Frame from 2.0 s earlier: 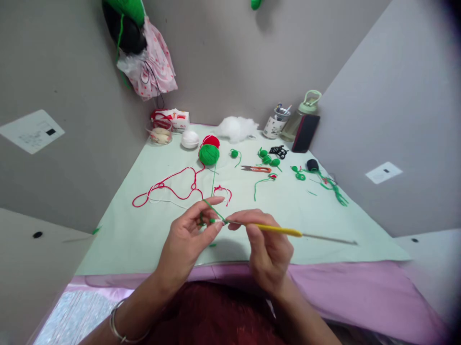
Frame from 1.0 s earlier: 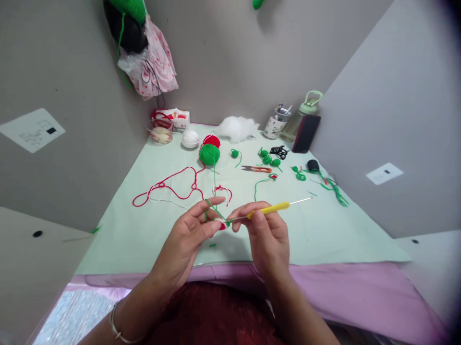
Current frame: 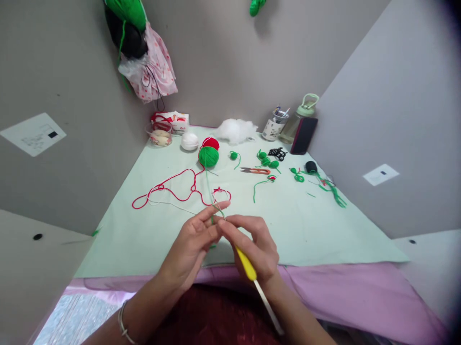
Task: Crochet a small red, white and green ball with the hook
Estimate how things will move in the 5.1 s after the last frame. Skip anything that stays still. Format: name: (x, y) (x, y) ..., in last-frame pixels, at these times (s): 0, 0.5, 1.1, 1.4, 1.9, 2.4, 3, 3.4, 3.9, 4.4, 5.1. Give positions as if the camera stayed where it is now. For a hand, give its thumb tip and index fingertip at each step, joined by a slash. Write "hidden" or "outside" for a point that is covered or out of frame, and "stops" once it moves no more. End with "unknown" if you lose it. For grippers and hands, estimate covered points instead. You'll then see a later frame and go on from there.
yellow-handled crochet hook: (245, 263) (264, 216) (265, 253) (271, 235) (245, 256) (263, 223) (263, 218) (263, 208) (276, 246) (265, 254) (263, 224)
small red, white and green crochet piece: (218, 223) (224, 223) (219, 226) (219, 220) (217, 222) (224, 227) (227, 227) (227, 229) (224, 224) (222, 228) (227, 227)
right hand: (232, 232)/(223, 224) (243, 215)/(234, 215) (236, 236)/(223, 229) (241, 226)/(229, 221) (232, 228)/(222, 220) (241, 219)/(232, 220) (243, 217)/(234, 219) (253, 208)/(243, 218) (243, 236)/(232, 234) (238, 237)/(226, 231) (241, 218)/(230, 220)

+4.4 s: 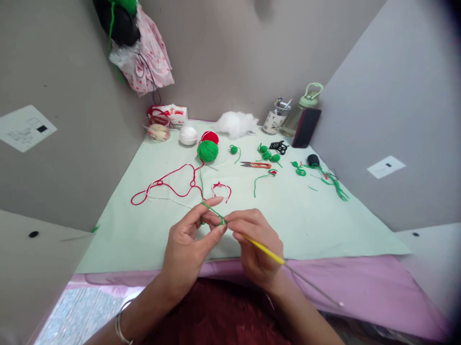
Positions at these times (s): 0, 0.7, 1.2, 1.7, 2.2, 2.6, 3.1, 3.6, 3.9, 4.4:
yellow-handled crochet hook: (265, 249) (263, 219) (271, 207) (265, 204) (274, 232) (240, 266) (265, 217) (263, 203) (264, 216) (272, 216)
left hand: (225, 222)/(218, 200) (227, 220)/(225, 199) (220, 215)/(222, 201) (223, 217)/(224, 201) (221, 217)/(220, 203) (226, 219)/(224, 197) (228, 221)/(225, 199) (227, 225)/(230, 202) (227, 220)/(222, 197) (221, 212)/(219, 194)
right hand: (237, 232)/(225, 227) (241, 213)/(229, 215) (248, 208)/(238, 210) (252, 204)/(239, 210) (244, 226)/(231, 222) (228, 231)/(214, 230) (242, 215)/(229, 216) (252, 205)/(241, 213) (241, 213)/(229, 211) (243, 216)/(233, 214)

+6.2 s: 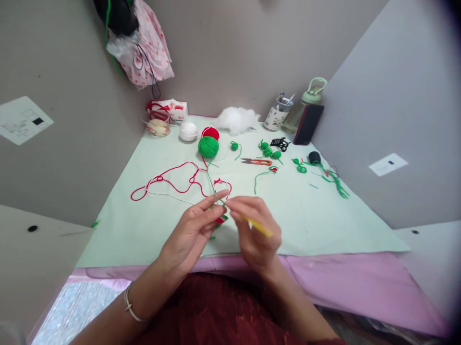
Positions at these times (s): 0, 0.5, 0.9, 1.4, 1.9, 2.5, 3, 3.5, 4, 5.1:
yellow-handled crochet hook: (257, 225) (263, 214) (250, 237) (263, 207) (273, 216) (256, 218) (147, 173) (146, 170) (174, 185) (268, 206)
small red, white and green crochet piece: (220, 219) (223, 218) (224, 218) (225, 218) (221, 226) (219, 227) (141, 196) (141, 195) (156, 203) (222, 222)
orange thread snips: (257, 161) (257, 161) (257, 161) (257, 161) (257, 161) (257, 161) (256, 160) (221, 173) (227, 179) (236, 193)
left hand: (226, 204)/(226, 190) (226, 207)/(224, 186) (231, 212)/(222, 185) (232, 215)/(227, 192) (226, 209)/(226, 195) (221, 203)/(224, 202) (144, 174)/(139, 167) (143, 175)/(138, 165) (163, 181)/(163, 177) (227, 212)/(229, 197)
right hand: (237, 211)/(227, 204) (240, 206)/(232, 205) (234, 214)/(225, 208) (240, 205)/(231, 205) (244, 211)/(235, 207) (228, 215)/(220, 210) (260, 161)/(253, 161) (221, 177)/(218, 169) (222, 185)/(221, 176) (242, 200)/(234, 200)

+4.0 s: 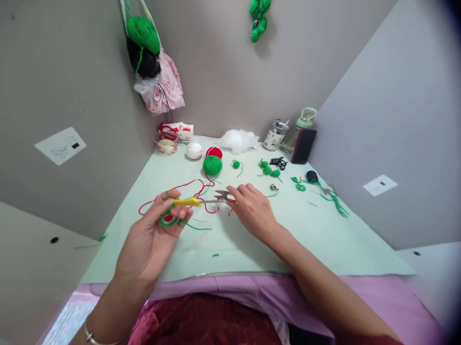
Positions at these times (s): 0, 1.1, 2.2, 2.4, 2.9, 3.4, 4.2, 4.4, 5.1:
yellow-handled crochet hook: (185, 202) (269, 224) (269, 265) (265, 268) (262, 249) (256, 258) (266, 234) (268, 232) (259, 233)
small red, white and green crochet piece: (169, 218) (227, 239) (222, 228) (221, 228) (226, 229) (223, 227) (230, 232) (232, 236) (230, 241)
orange thread snips: (230, 196) (241, 210) stops
left hand: (175, 199)/(176, 195) (232, 229)/(233, 214) (226, 223)/(221, 213) (226, 227)/(221, 214) (219, 219)/(218, 213) (220, 218)/(215, 211) (228, 230)/(227, 219) (232, 235)/(230, 223) (236, 241)/(225, 205)
right hand: (225, 202)/(225, 193) (245, 217)/(237, 217) (240, 248)/(231, 248) (238, 247)/(229, 242) (242, 239)/(230, 231) (237, 243)/(228, 234) (251, 232)/(241, 231) (253, 230)/(242, 234) (248, 233)/(237, 236)

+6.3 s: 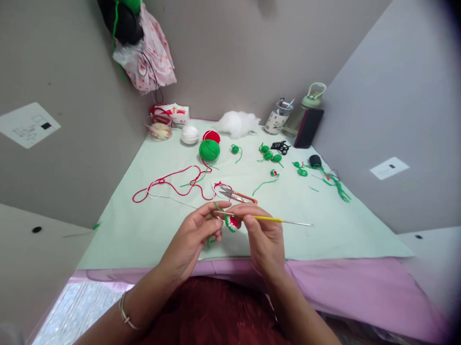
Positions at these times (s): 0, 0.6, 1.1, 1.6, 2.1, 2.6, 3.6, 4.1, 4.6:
yellow-handled crochet hook: (263, 218) (264, 223) (266, 224) (258, 228) (262, 225) (255, 215) (256, 218) (260, 217) (260, 216)
small red, white and green crochet piece: (233, 222) (228, 219) (237, 215) (230, 222) (233, 228) (234, 228) (234, 226) (243, 228) (242, 226)
left hand: (230, 218)/(232, 207) (231, 217)/(227, 203) (185, 194)/(176, 203) (231, 223)/(226, 218) (238, 231)/(231, 226) (227, 214)/(218, 217) (230, 216)/(225, 220) (217, 200)/(205, 210) (218, 190)/(212, 197)
right hand: (243, 215)/(232, 214) (241, 213)/(232, 209) (239, 217)/(244, 215) (230, 224)/(236, 224) (232, 229)/(240, 228) (237, 222)/(244, 220) (238, 220)/(244, 220) (248, 222)/(251, 222) (248, 219)/(250, 220)

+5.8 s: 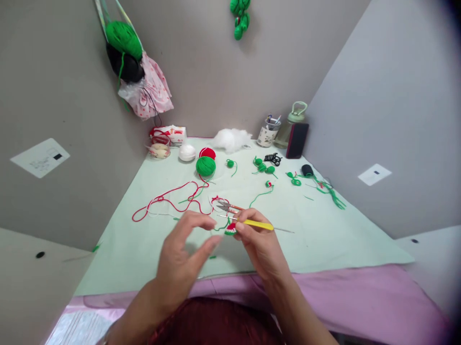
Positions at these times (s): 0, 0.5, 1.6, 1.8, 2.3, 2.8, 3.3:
yellow-handled crochet hook: (256, 224) (249, 225) (248, 234) (247, 243) (255, 242) (259, 248) (256, 252)
small red, white and green crochet piece: (231, 229) (224, 229) (222, 231) (225, 235) (225, 238) stops
left hand: (212, 230)/(212, 227) (216, 228)/(220, 229) (220, 227)/(221, 229) (223, 229)/(218, 232) (196, 204)/(194, 224) (148, 201)/(186, 232) (230, 238)/(229, 215)
right hand: (235, 224)/(240, 225) (224, 229)/(229, 224) (226, 232)/(226, 231) (226, 238)/(224, 236) (229, 237)/(235, 239) (231, 242)/(235, 246) (230, 243)/(228, 238)

